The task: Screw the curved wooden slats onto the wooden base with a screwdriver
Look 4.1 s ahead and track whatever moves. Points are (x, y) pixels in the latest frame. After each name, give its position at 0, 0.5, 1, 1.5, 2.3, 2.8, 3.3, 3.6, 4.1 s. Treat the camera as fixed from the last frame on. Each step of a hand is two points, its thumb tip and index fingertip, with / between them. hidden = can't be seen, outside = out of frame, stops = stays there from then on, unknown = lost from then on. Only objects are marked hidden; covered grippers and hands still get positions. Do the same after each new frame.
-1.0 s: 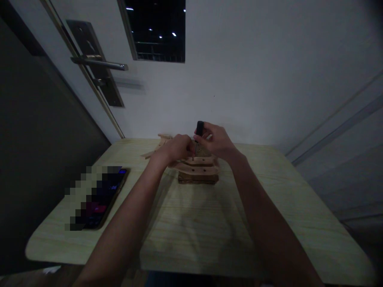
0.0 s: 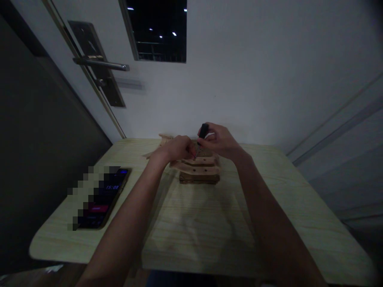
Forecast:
black-handled screwdriver: (202, 136) (200, 138) (198, 141) (197, 140) stops
left hand: (189, 158)/(193, 159) (189, 157)/(192, 159) (189, 157)/(192, 158) (189, 156)/(192, 159) (183, 142)/(186, 150) (171, 139)/(182, 150) (173, 142)/(183, 153) stops
right hand: (198, 141)/(201, 137) (197, 144)/(198, 139) (200, 145)/(192, 133) (197, 135)/(192, 129) stops

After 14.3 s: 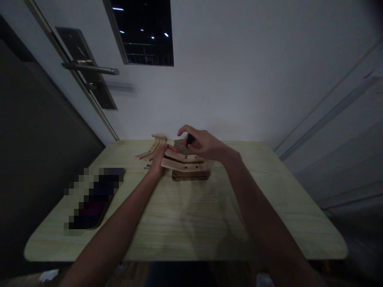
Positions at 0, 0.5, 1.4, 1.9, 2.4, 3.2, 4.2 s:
right hand: (189, 148)/(179, 139) (190, 147)/(179, 139) (187, 147)/(177, 136) (187, 145)/(175, 135) (183, 141)/(178, 135) (178, 142)/(180, 137) (178, 145)/(174, 133)

